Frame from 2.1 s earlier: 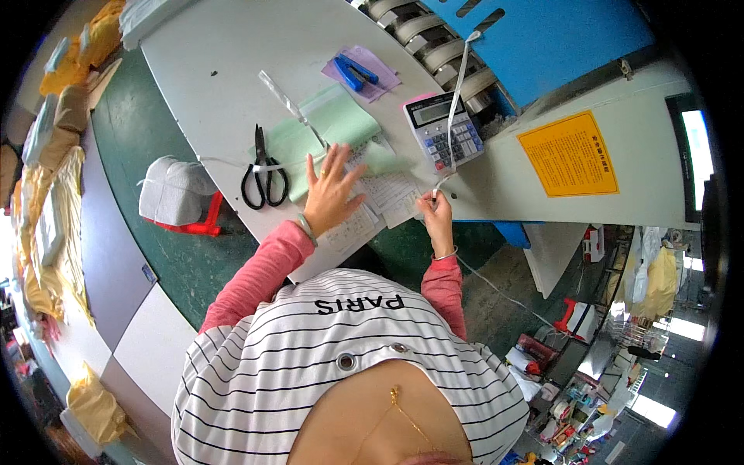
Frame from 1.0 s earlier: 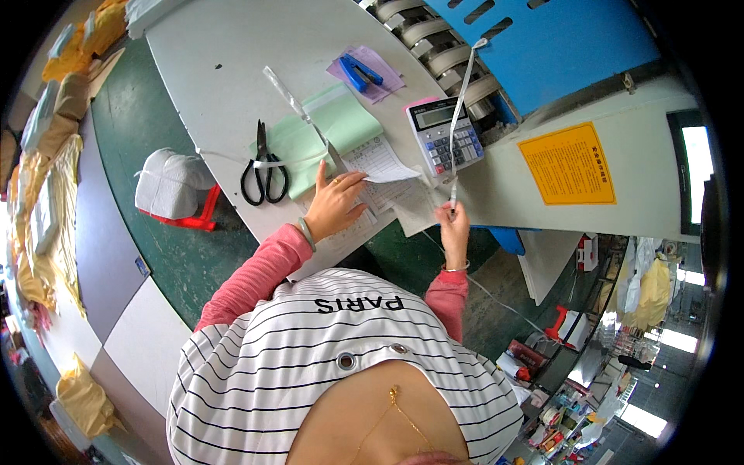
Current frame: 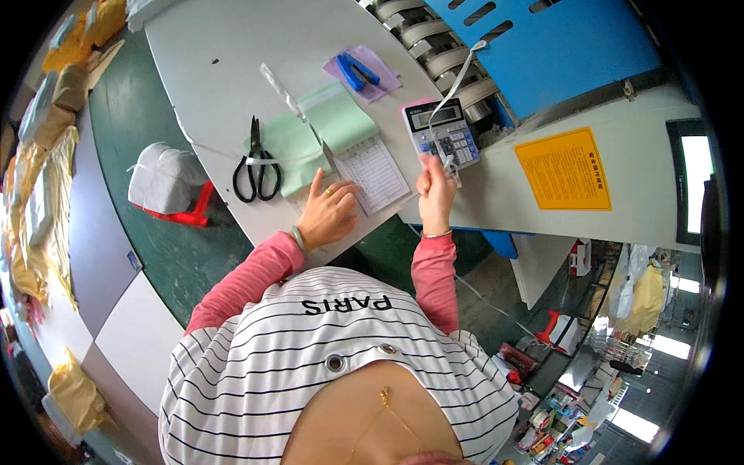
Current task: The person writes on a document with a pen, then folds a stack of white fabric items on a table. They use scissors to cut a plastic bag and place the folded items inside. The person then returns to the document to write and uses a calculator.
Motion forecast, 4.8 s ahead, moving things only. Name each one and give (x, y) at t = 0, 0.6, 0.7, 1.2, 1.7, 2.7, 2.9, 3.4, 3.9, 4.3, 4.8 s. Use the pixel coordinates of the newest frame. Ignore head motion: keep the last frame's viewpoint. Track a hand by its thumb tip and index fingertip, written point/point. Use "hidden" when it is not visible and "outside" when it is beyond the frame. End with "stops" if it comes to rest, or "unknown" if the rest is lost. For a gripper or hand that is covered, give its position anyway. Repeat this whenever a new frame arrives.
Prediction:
white pen on a ribbon: (445, 166) (406, 151) (405, 152) (405, 164) (400, 169) (417, 166) (411, 175) (422, 184) (423, 186) (436, 195) (449, 205)
off-white card with writing: hidden hidden hidden hidden hidden hidden hidden (405, 214) (401, 210) (405, 205) (406, 193)
left hand: (353, 218)/(356, 202) (360, 224)/(373, 200) (360, 224)/(373, 200) (359, 224)/(373, 200) (360, 224)/(372, 200) (350, 166)/(332, 131) (354, 188)/(352, 154) (354, 210)/(367, 192) (352, 211)/(365, 190) (351, 188)/(363, 171) (337, 171)/(352, 149)
right hand: (433, 160)/(420, 160) (385, 146)/(386, 146) (383, 148)/(387, 149) (373, 163)/(384, 170) (373, 169)/(384, 173) (409, 164)/(403, 158) (408, 180)/(404, 169) (408, 187)/(407, 178) (402, 194)/(417, 182) (415, 196)/(421, 195) (424, 203)/(430, 202)

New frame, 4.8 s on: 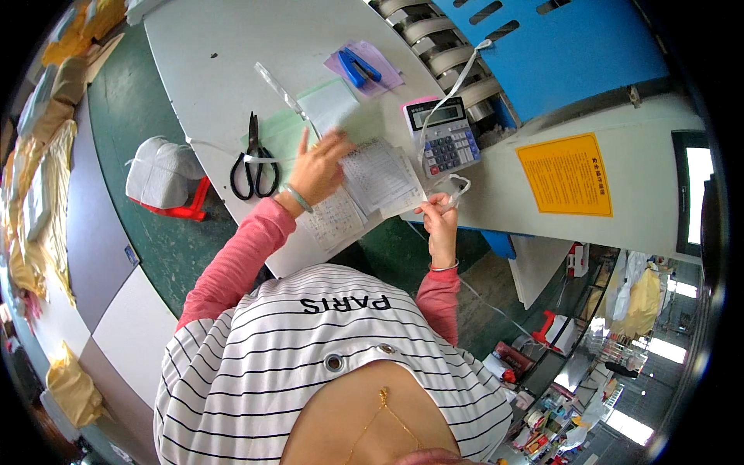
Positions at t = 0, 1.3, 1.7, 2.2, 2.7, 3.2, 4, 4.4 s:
white pen on a ribbon: (449, 205) (467, 206) (448, 188) (466, 207) (451, 193) (460, 208) (445, 167) (397, 158)
off-white card with writing: (406, 192) (420, 168) (392, 162) (415, 177) (394, 168) (406, 186) hidden hidden
left hand: (336, 169)/(351, 147) (347, 166)/(344, 164) (349, 167)/(344, 158) (345, 160)/(343, 157) (358, 187)/(353, 177) (340, 147)/(339, 146) (364, 199)/(363, 176) (360, 206)/(363, 183)
right hand: (423, 203)/(429, 202) (445, 196)/(452, 195) (421, 185)/(428, 186) (441, 201)/(448, 200) (425, 191)/(432, 191) (436, 206)/(443, 205) (425, 165)/(419, 175) (385, 150)/(384, 160)

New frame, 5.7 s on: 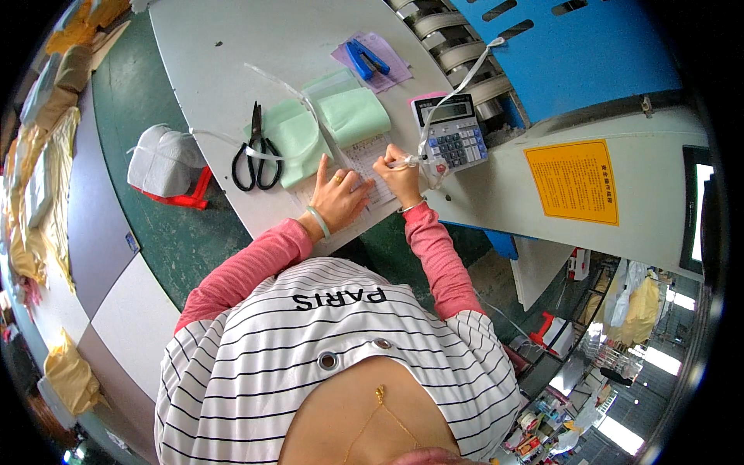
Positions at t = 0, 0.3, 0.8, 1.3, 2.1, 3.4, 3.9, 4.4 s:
white pen on a ribbon: (401, 164) (400, 165) (418, 151) (380, 182) stops
left hand: (363, 201)/(371, 184) (362, 199)/(371, 183) (361, 196)/(372, 181) (357, 193)/(358, 187) (291, 230)/(280, 199) (286, 226)/(280, 201) (287, 221)/(280, 195) (291, 220)/(290, 192)
right hand: (378, 160)/(390, 164) (378, 160)/(390, 165) (390, 141)/(399, 161) (402, 170)/(410, 194) (682, 249)/(696, 260) (692, 231)/(702, 247) (695, 226)/(705, 253) (490, 273)/(506, 278)

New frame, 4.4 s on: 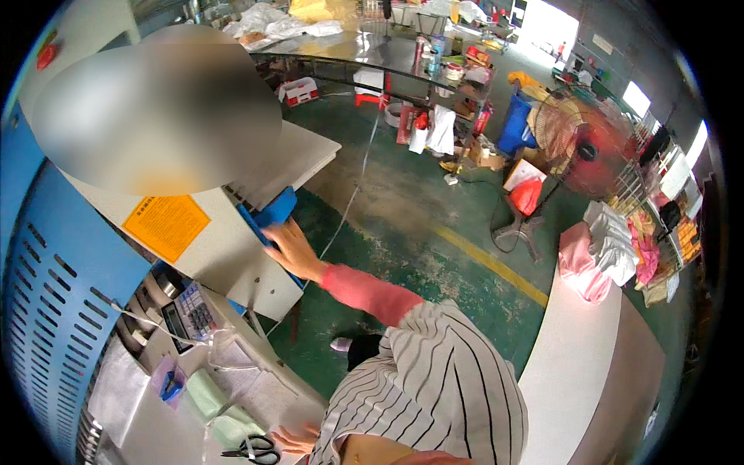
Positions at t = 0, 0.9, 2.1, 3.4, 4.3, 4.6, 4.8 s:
white pillowcase: (117, 389) (117, 389) (116, 402) outside outside outside outside
left hand: (297, 420)/(275, 425) outside outside outside outside outside outside
right hand: (272, 253)/(271, 235) (359, 371)/(353, 365) (151, 368)/(156, 358) outside outside outside outside

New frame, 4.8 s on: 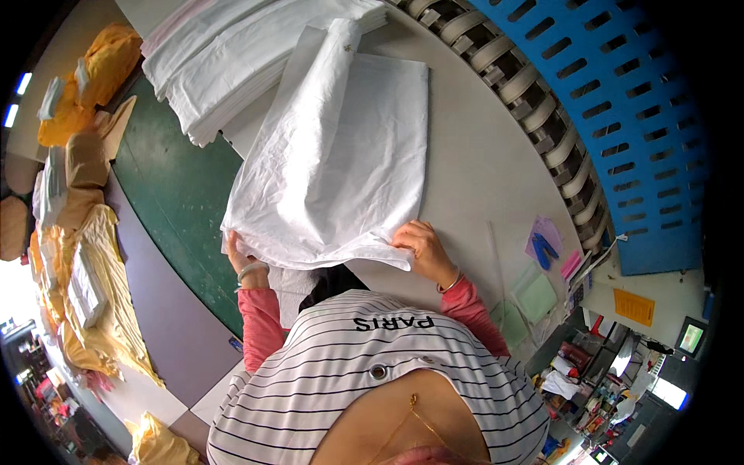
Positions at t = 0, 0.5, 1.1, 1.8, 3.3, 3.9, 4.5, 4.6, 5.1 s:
white pillowcase: (335, 160) (332, 162) (337, 168) (377, 163) (436, 225) (243, 11) (274, 46) (273, 47) (271, 51)
stack of folded white linens: (242, 67) (242, 67) (242, 67) (242, 67) (242, 67) (242, 67) (242, 67) (242, 67) (271, 54)
left hand: (233, 229)/(239, 222) (229, 233)/(235, 225) (274, 250)/(267, 237) (306, 228)/(297, 216) (280, 128)/(288, 119) (142, 109)/(146, 106) (192, 134)/(188, 130) (198, 103)/(183, 87) (198, 123)/(198, 130)
right hand: (397, 250)/(398, 245) (394, 230)/(386, 211) (435, 92)/(446, 83) (370, 161)/(391, 124) (565, 297)/(566, 286) outside (383, 8)/outside (329, 5)/outside (346, 10)/(376, 8)

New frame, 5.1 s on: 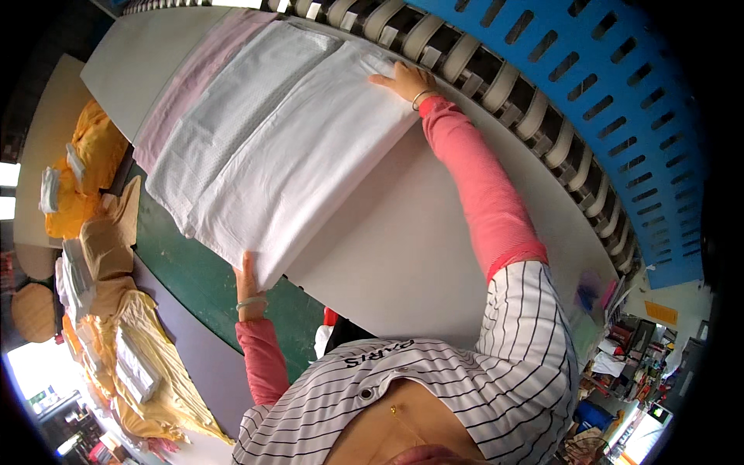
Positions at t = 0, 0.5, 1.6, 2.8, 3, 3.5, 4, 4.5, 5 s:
white pillowcase: (300, 157) (392, 228) (508, 277) (523, 283) (523, 284) (520, 281) (519, 278) (519, 278) (504, 280)
stack of folded white linens: (302, 163) (390, 232) (499, 275) (515, 282) (515, 283) (514, 281) (512, 279) (512, 280) (502, 285)
left hand: (242, 253)/(237, 249) (277, 275)/(280, 266) (395, 300)/(387, 276) (420, 284)/(423, 262) (422, 283)/(424, 260) (431, 281)/(433, 258) (426, 278)/(433, 258) (425, 276)/(434, 257) (339, 260)/(339, 247)
right hand: (369, 82)/(395, 67) (493, 206)/(506, 220) (438, 300)/(438, 282) (468, 277)/(471, 268) (466, 282)/(468, 279) (460, 282)/(463, 278) (464, 278)/(469, 276) (450, 282)/(461, 273) (415, 344)/(425, 319)

